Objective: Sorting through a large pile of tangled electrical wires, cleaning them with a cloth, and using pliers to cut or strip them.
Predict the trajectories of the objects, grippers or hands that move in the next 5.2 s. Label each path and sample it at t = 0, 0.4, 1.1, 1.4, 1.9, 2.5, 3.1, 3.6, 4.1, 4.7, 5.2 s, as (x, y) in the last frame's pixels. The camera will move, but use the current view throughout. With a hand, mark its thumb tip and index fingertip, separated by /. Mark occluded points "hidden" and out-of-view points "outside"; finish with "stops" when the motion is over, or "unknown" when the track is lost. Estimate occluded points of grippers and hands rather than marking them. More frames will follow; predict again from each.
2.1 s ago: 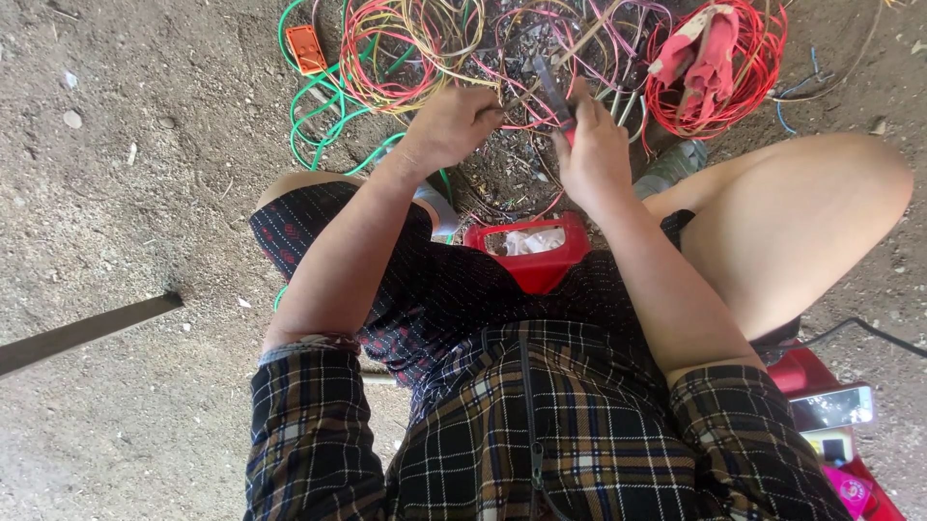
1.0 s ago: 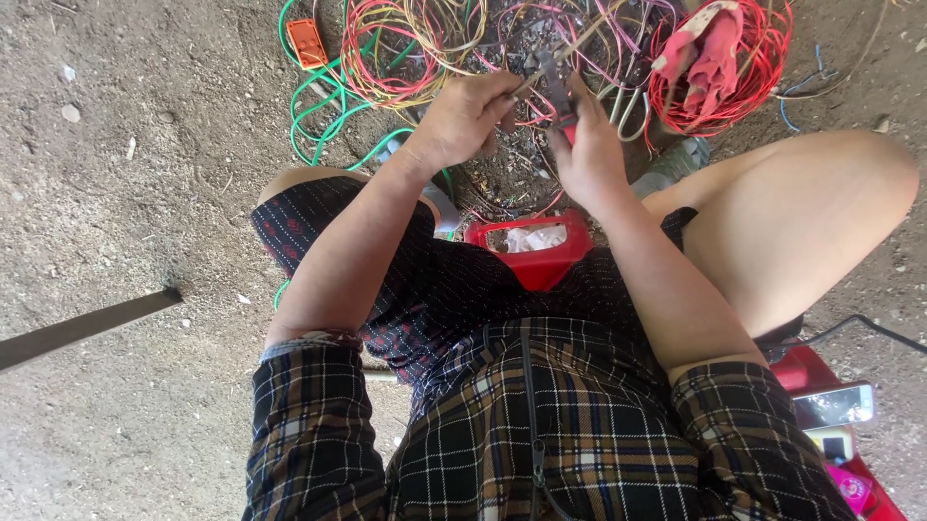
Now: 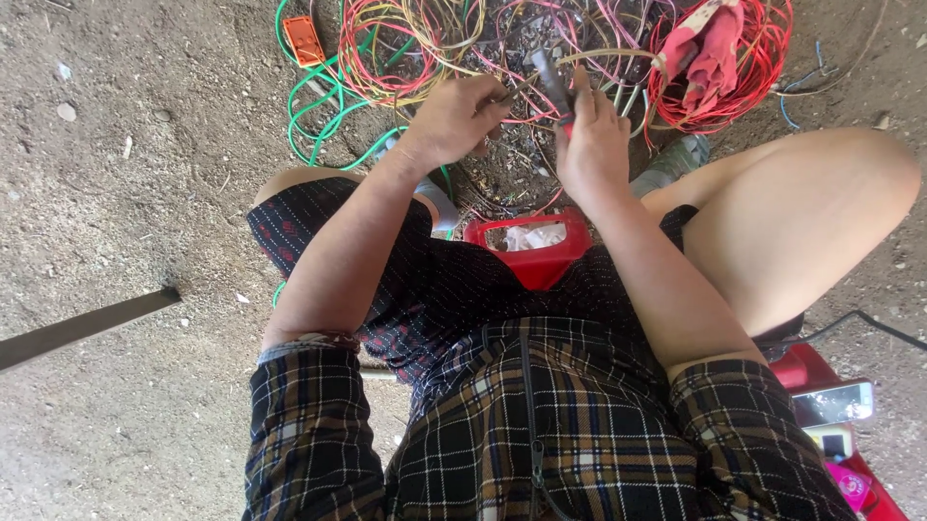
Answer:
red-handled pliers: (562, 107) (581, 99) (559, 115) (562, 108) (573, 107) (560, 119) (565, 112) (561, 118) (559, 114) (543, 130) (535, 127)
tan wire: (527, 82) (529, 74) (524, 77) (521, 81) (527, 73) (522, 74) (521, 82) (406, 112) (513, 83) (512, 79) (504, 102)
left hand: (503, 107)/(503, 114) (502, 100)/(502, 110) (498, 92)/(497, 98) (484, 92)/(485, 97) (498, 88)/(497, 96) (490, 87)/(490, 97) (494, 104)/(495, 108) (473, 99)/(488, 117) (491, 97)/(485, 102) (491, 90)/(493, 92) (478, 103)/(468, 118)
right hand: (556, 125)/(579, 74) (555, 124)/(563, 103) (540, 137)/(549, 98) (554, 126)/(581, 71) (546, 127)/(548, 120) (536, 138)/(537, 132) (555, 124)/(579, 72) (547, 143)/(553, 120) (546, 136)/(560, 94) (524, 152)/(519, 145) (525, 147)/(540, 105)

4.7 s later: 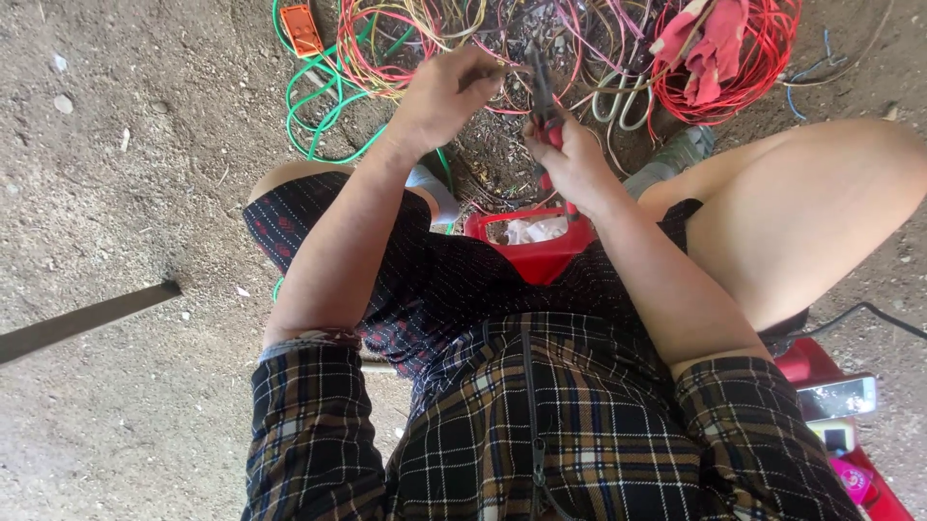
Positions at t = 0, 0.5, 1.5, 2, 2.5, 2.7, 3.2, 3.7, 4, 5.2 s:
red-handled pliers: (547, 122) (539, 118) (565, 109) (540, 121) (530, 133) (534, 132) (563, 124) (573, 108) (572, 115) (561, 107)
tan wire: (516, 68) (508, 92) (514, 85) (515, 80) (532, 59) (519, 61) (521, 56) (534, 56) (555, 50) (517, 72)
left hand: (494, 80)/(496, 82) (481, 93)/(470, 109) (484, 90)/(476, 104) (499, 78)/(498, 103) (518, 72)/(511, 76) (509, 65)/(507, 79) (524, 68)/(525, 69) (518, 67)/(507, 80) (536, 73)/(535, 85) (489, 81)/(489, 97)
right hand: (527, 143)/(523, 137) (528, 139)/(544, 96) (544, 125)/(548, 113) (529, 141)/(536, 98) (514, 148)/(513, 137) (523, 139)/(527, 128) (532, 131)/(530, 115) (560, 122)/(560, 108) (550, 128)/(550, 119) (537, 120)/(534, 113)

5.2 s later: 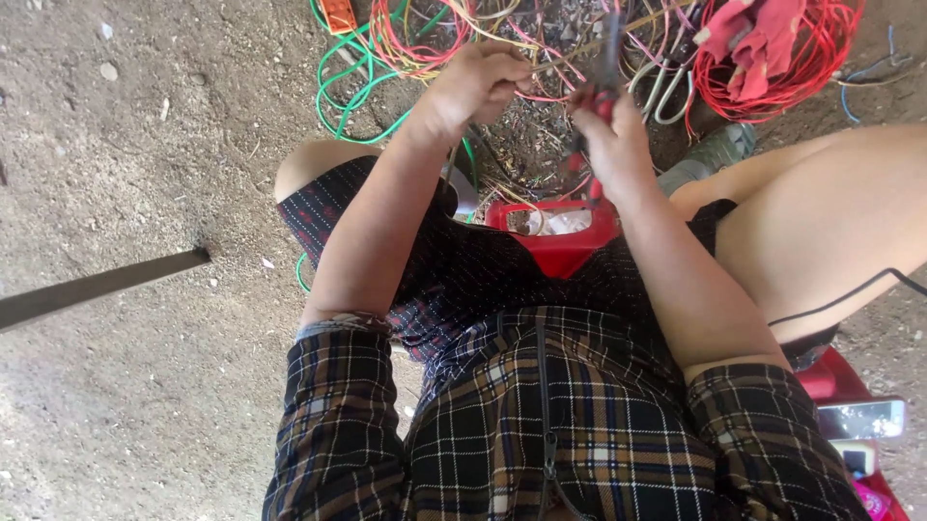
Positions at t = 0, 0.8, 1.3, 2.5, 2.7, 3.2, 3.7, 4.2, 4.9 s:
red-handled pliers: (603, 98) (602, 95) (578, 102) (580, 107) (591, 103) (582, 100) (562, 107) (577, 108) (574, 100)
tan wire: (559, 59) (546, 58) (533, 76) (549, 76) (548, 73) (553, 75) (544, 70) (550, 73) (556, 67)
left hand: (528, 68)/(527, 85) (504, 71)/(485, 87) (502, 81)/(501, 95) (526, 82)/(514, 94) (523, 83)/(506, 96) (537, 82)/(521, 104) (533, 76)/(524, 100) (529, 81)/(528, 102) (541, 83)/(534, 100)
right hand: (576, 112)/(573, 104) (581, 112)/(599, 67) (569, 127)/(573, 107) (562, 122)/(559, 120) (573, 118)/(568, 116) (576, 123)/(588, 76) (547, 131)/(544, 120) (560, 125)/(559, 105) (565, 123)/(570, 93)

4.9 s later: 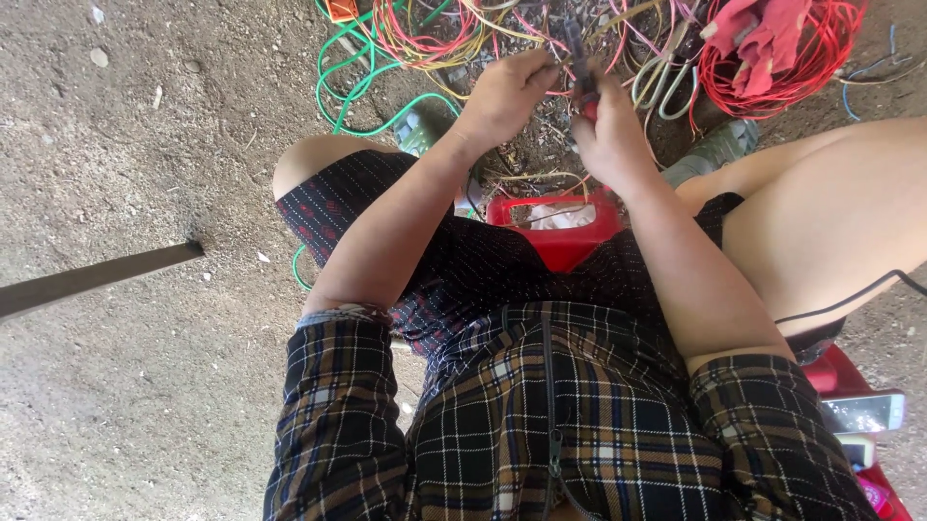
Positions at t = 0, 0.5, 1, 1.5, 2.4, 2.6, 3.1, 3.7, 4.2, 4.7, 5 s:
red-handled pliers: (585, 91) (620, 82) (607, 84) (568, 87) (583, 86) (579, 85) (564, 97) (572, 88) (578, 93) (582, 77) (569, 97)
tan wire: (568, 56) (571, 49) (571, 57) (543, 74) (552, 56) (547, 59) (565, 53) (554, 64) (556, 50) stops
left hand: (552, 73)/(544, 90) (542, 68)/(546, 94) (547, 78)/(544, 81) (528, 79)/(515, 86) (537, 61)/(526, 89) (529, 63)/(510, 90) (531, 70)/(518, 93) (529, 72)/(510, 97) (538, 70)/(535, 81) (528, 61)/(512, 78) (536, 60)/(523, 83)
right hand: (575, 115)/(581, 84) (599, 95)/(601, 73) (591, 102)/(588, 79) (573, 123)/(588, 56) (586, 110)/(600, 50) (582, 113)/(601, 47) (567, 127)/(574, 72) (572, 123)/(585, 59) (566, 115)/(570, 88) (585, 105)/(606, 42) (554, 118)/(549, 102)

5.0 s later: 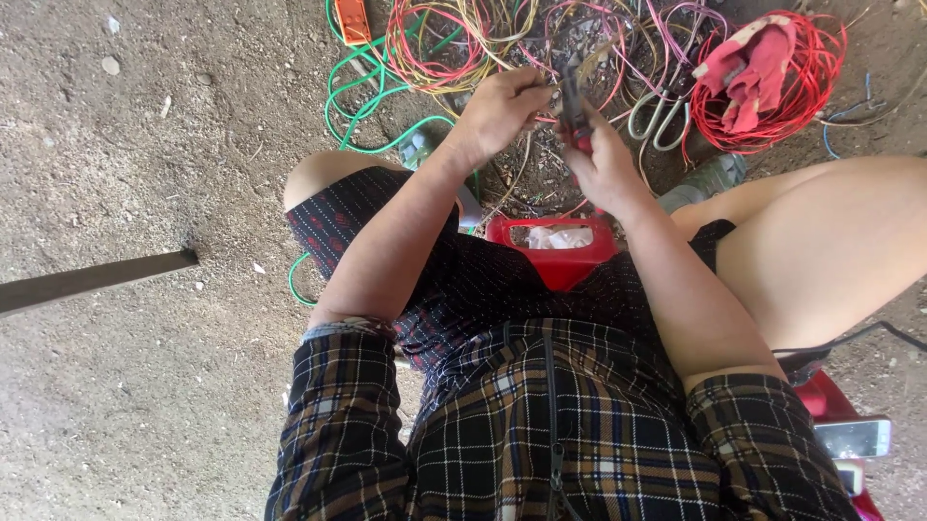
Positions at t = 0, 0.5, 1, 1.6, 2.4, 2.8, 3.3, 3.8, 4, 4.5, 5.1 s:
red-handled pliers: (577, 124) (590, 123) (590, 117) (573, 116) (572, 113) (590, 119) (591, 106) (567, 116) (567, 117) (589, 107) (570, 120)
tan wire: (562, 82) (564, 84) (565, 78) (581, 81) (574, 80) (565, 79) (561, 72) (572, 83) (570, 84) (560, 77) (578, 80)
left hand: (547, 90)/(534, 110) (548, 91)/(544, 111) (548, 84)/(536, 105) (545, 91)/(531, 109) (542, 89)/(532, 106) (542, 84)/(539, 108) (537, 78)/(534, 91) (539, 91)/(536, 110) (539, 92)/(536, 108) (540, 86)/(537, 96) (547, 93)/(543, 111)
right hand: (561, 144)/(557, 129) (572, 137)/(569, 129) (585, 135)/(610, 80) (577, 143)/(588, 85) (576, 142)/(589, 87) (571, 131)/(573, 112) (585, 131)/(610, 81) (564, 139)/(580, 87) (570, 141)/(582, 87) (576, 127)/(587, 94) (564, 139)/(581, 89)

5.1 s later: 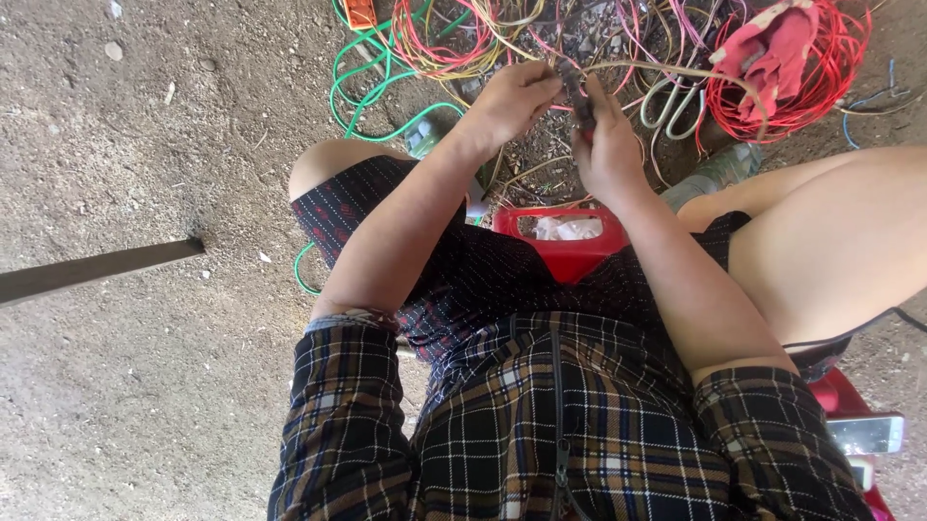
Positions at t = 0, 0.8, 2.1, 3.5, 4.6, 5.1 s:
red-handled pliers: (582, 110) (595, 100) (589, 110) (607, 93) (608, 104) (594, 105)
tan wire: (591, 68) (568, 72) (565, 63) (577, 80) stops
left hand: (558, 82)/(554, 101) (552, 78)/(547, 95) (540, 74)/(540, 82) (562, 90)/(550, 105) (561, 86)/(558, 99) (567, 88)/(560, 100)
right hand: (575, 130)/(594, 77) (593, 122)/(611, 72) (575, 128)/(575, 101) (603, 117)/(624, 66) (588, 116)/(589, 107) (583, 125)/(588, 102)

